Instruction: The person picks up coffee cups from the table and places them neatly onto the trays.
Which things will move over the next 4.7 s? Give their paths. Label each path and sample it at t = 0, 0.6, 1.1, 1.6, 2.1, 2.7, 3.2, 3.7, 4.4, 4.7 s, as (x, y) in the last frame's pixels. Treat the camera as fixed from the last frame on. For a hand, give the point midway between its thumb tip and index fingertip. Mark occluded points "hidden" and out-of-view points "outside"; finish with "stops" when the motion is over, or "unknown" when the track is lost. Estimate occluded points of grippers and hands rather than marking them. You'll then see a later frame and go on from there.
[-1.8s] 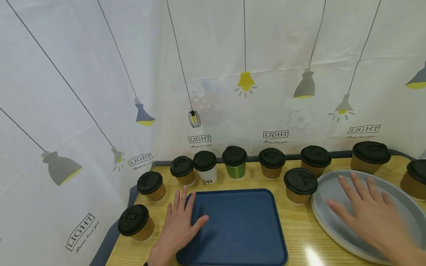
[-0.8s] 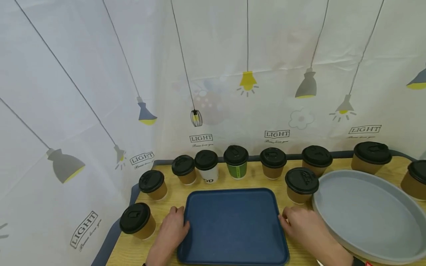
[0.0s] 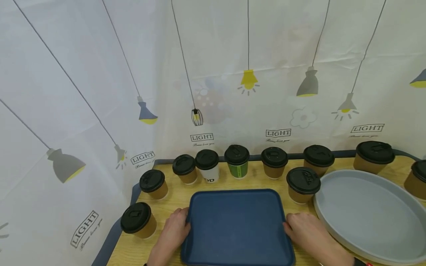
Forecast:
green cup with black lid: (237, 161) (237, 161) (237, 161) (237, 161) (237, 160) (238, 164) (255, 183) (264, 190) stops
left hand: (191, 212) (207, 193) (234, 169) (236, 160) (237, 157) (239, 160) (259, 176) (268, 185) (266, 185) (238, 180)

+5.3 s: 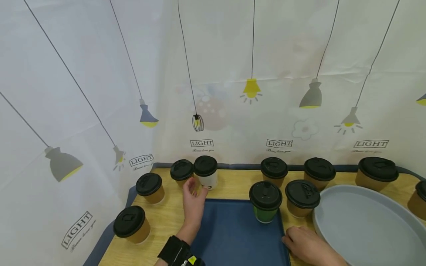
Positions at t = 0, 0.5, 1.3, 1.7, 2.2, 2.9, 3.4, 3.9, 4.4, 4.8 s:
white cup with black lid: (206, 172) (206, 172) (206, 172) (208, 173) (213, 178) (225, 191) (232, 199) (235, 200) (236, 201) (237, 196)
left hand: (202, 179) (206, 174) (209, 168) (211, 168) (217, 174) (229, 187) (237, 193) (239, 196) (236, 196) (199, 204)

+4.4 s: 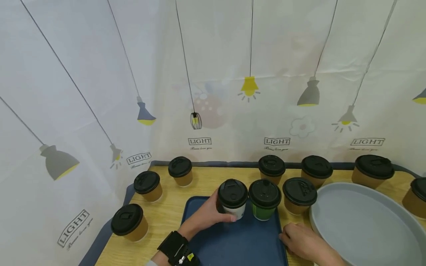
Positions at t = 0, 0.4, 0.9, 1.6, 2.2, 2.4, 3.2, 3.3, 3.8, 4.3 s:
brown cup with black lid: (181, 171) (181, 171) (181, 171) (181, 171) (181, 171) (181, 171) (181, 171) (180, 171) (183, 172) (192, 181)
left hand: (234, 194) (197, 202) (190, 203) (183, 184) (180, 168) (180, 168) (183, 167) (183, 167) (187, 167) (195, 176)

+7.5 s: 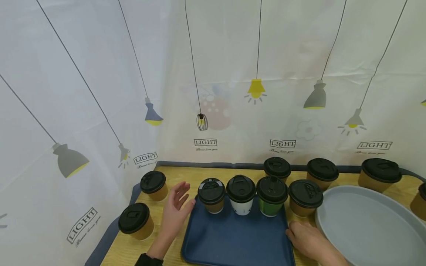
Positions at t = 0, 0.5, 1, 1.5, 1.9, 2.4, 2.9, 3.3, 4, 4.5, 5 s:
brown cup with black lid: (136, 221) (136, 221) (136, 221) (136, 221) (137, 221) (136, 221) (132, 221) (142, 215) (181, 211) (219, 215) (255, 225)
left hand: (192, 187) (160, 184) (132, 195) (129, 207) (134, 211) (138, 214) (137, 213) (149, 204) (188, 204) (226, 207) (257, 216)

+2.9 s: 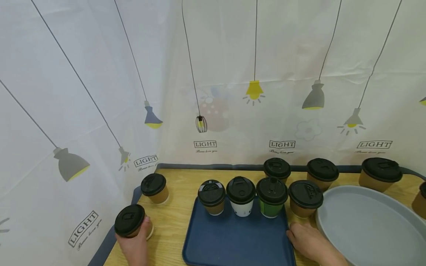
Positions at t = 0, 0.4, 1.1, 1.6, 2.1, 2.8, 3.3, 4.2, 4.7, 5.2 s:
brown cup with black lid: (133, 223) (143, 218) (181, 212) (219, 216) (255, 226) (240, 226) (208, 225) (204, 229) stops
left hand: (137, 215) (150, 207) (188, 206) (225, 208) (257, 217) (243, 217) (214, 215) (206, 219) (174, 204) (150, 193)

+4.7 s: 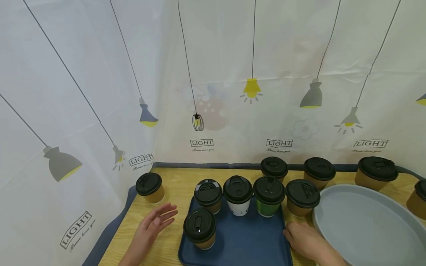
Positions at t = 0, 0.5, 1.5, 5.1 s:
brown cup with black lid: (150, 188) (150, 188) (150, 188) (243, 225)
left hand: (169, 204) (146, 192) (154, 183) (244, 213)

